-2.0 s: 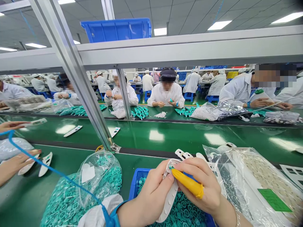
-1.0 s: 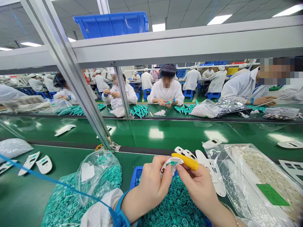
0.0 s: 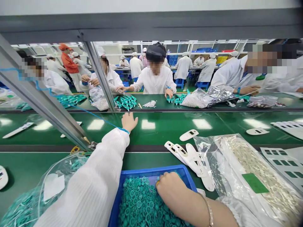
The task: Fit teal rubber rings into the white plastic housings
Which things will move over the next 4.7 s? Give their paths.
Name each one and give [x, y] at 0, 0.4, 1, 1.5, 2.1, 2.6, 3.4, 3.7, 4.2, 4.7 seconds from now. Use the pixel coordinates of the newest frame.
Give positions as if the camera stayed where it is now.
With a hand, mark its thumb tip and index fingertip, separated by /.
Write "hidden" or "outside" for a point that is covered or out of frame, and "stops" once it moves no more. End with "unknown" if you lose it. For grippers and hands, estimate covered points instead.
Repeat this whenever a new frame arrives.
white plastic housing: [113, 157] [99, 143] stops
white plastic housing: [175, 151] [175, 151] [155, 161] [151, 159] [133, 174] [154, 201] [154, 195] [155, 200] [144, 199] [149, 198]
teal rubber ring: hidden hidden [179, 182] [180, 184] [180, 188] [164, 179] [160, 169] [160, 168] [158, 174] [154, 171]
left hand: [139, 119]/[137, 116] [175, 154]/[179, 150] [166, 164]/[165, 148] [145, 163]/[144, 154] [118, 137]/[117, 139] [164, 183]/[153, 154] [158, 185]/[162, 155] [162, 182]/[167, 161] [158, 177]/[162, 165] [157, 176]/[161, 166]
right hand: [166, 193]/[162, 193] [173, 199]/[168, 199] [184, 186]/[177, 174] [182, 188]/[175, 176] [179, 192]/[174, 181] [167, 181]/[169, 175] [162, 173]/[160, 169] [164, 171]/[159, 171] [163, 178]/[159, 179] [158, 174]/[159, 178]

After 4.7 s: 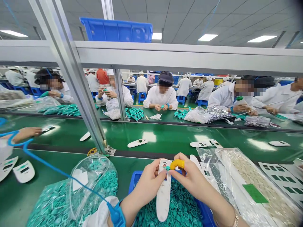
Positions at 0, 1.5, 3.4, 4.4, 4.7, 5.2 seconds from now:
white plastic housing: [164, 189] [167, 175] hidden [108, 140] stops
white plastic housing: [137, 143] [137, 143] [138, 133] [130, 205] [136, 210] [142, 210]
white plastic housing: [200, 144] [200, 144] [161, 162] [140, 158] stops
left hand: [171, 170]/[173, 165] [165, 170]/[169, 167] [144, 127]/[144, 130] [128, 179]/[144, 191] [137, 183]/[150, 193] [149, 188]/[154, 177]
right hand: [171, 170]/[172, 173] [167, 171]/[159, 165] [167, 158]/[161, 150] [165, 200]/[162, 197] [161, 195]/[159, 195] [155, 185]/[151, 171]

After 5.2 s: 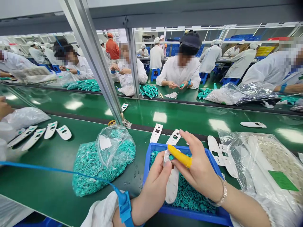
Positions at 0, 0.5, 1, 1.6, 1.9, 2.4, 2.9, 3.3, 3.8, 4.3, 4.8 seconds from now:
white plastic housing: [171, 177] [178, 162] [181, 163] [183, 162] [189, 157] [181, 122] [151, 109] [142, 111] stops
white plastic housing: [156, 134] [156, 134] [156, 134] [156, 134] [156, 134] [156, 134] [156, 134] [156, 134] [162, 129] [177, 188] [176, 184]
teal rubber ring: [171, 157] [174, 158] [177, 160] [177, 160] [179, 157] [171, 125] hidden hidden hidden hidden hidden
teal rubber ring: hidden hidden hidden hidden hidden hidden hidden hidden hidden [184, 163] [179, 159]
left hand: [171, 159]/[175, 150] [176, 160]/[182, 160] [174, 162]/[176, 160] [176, 162]/[176, 158] [178, 159]/[178, 154] [172, 127]/[169, 126] [152, 110]/[150, 109] [157, 118]/[150, 118] [164, 128]/[167, 124] [188, 177]/[189, 164] [185, 169]/[186, 159]
right hand: [176, 157]/[173, 145] [184, 162]/[179, 163] [181, 159]/[174, 158] [182, 161]/[173, 158] [183, 158]/[175, 152] [205, 146]/[202, 134] [198, 149]/[192, 142] [173, 157]/[172, 161] [179, 161]/[172, 161] [189, 164]/[183, 162] [188, 162]/[180, 158]

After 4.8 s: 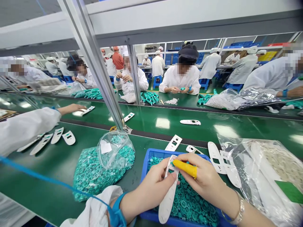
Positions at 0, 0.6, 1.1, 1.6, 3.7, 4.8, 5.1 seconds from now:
white plastic housing: [169, 189] [172, 182] [175, 173] [150, 118] [118, 113] stops
white plastic housing: [190, 122] [190, 122] [190, 122] [190, 122] [153, 172] [173, 182] [181, 167]
teal rubber ring: [173, 164] [174, 166] [174, 167] [153, 110] hidden hidden hidden
teal rubber ring: hidden hidden hidden hidden [177, 160] [174, 166] [182, 168]
left hand: [179, 174]/[181, 164] [171, 168]/[175, 167] [171, 170]/[171, 166] [150, 113]/[151, 110] [153, 153]/[164, 157] [179, 165]/[184, 159] [178, 169]/[180, 166]
right hand: [181, 167]/[174, 162] [176, 166]/[169, 161] [177, 167]/[170, 170] [184, 156]/[178, 149] [182, 163]/[180, 162] [185, 171]/[181, 159] [185, 169]/[183, 178]

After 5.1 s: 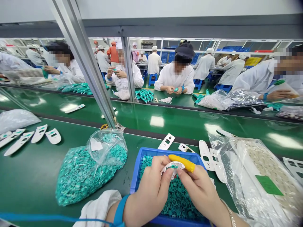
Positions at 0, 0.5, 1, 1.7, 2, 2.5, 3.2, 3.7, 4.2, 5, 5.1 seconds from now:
white plastic housing: [166, 142] [166, 142] [166, 142] [165, 136] [172, 162] [169, 181] [176, 173] [174, 162] [169, 174] [176, 179] [176, 177]
white plastic housing: [172, 169] [173, 155] [151, 114] [102, 112] stops
teal rubber ring: [174, 167] [170, 155] hidden hidden hidden hidden hidden hidden hidden hidden hidden
teal rubber ring: hidden hidden hidden hidden [185, 150] [173, 156] [180, 157] [174, 159] [176, 159] stops
left hand: [170, 168]/[172, 165] [165, 149]/[167, 148] [154, 113]/[151, 111] [171, 132]/[170, 134] [179, 149]/[185, 149] [179, 158]/[185, 157] [177, 159]/[177, 156] [176, 164]/[178, 147] [172, 162]/[176, 146] [178, 166]/[184, 152] [177, 163]/[184, 153]
right hand: [176, 168]/[175, 177] [177, 159]/[175, 163] [175, 165]/[169, 166] [169, 166]/[167, 167] [190, 156]/[191, 149] [185, 163]/[184, 152] [183, 154]/[175, 150] [182, 156]/[179, 155] [185, 156]/[182, 155] [178, 159]/[182, 151] [178, 158]/[184, 148]

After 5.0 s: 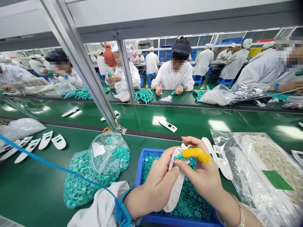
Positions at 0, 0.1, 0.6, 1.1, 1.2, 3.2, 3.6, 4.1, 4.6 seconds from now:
white plastic housing: [176, 178] [176, 176] [175, 162] [175, 158] [175, 158] [162, 121] stops
white plastic housing: [168, 126] [168, 126] [168, 126] [168, 126] [168, 126] [177, 180] [182, 183] [173, 182] [180, 166]
teal rubber ring: hidden hidden hidden hidden hidden hidden [185, 158] [176, 159] [181, 165]
left hand: [178, 165]/[185, 151] [177, 162]/[184, 152] [173, 158]/[175, 151] [172, 157]/[173, 155] [172, 157]/[173, 155] [180, 177]/[181, 160] [188, 184]/[185, 156] [180, 161]/[180, 161] [180, 169]/[183, 164]
right hand: [178, 158]/[183, 150] [179, 157]/[184, 147] [180, 155]/[174, 151] [179, 158]/[173, 157] [179, 158]/[174, 157] [191, 172]/[184, 165] [194, 167]/[188, 159] [192, 177]/[182, 167] [185, 165]/[176, 161]

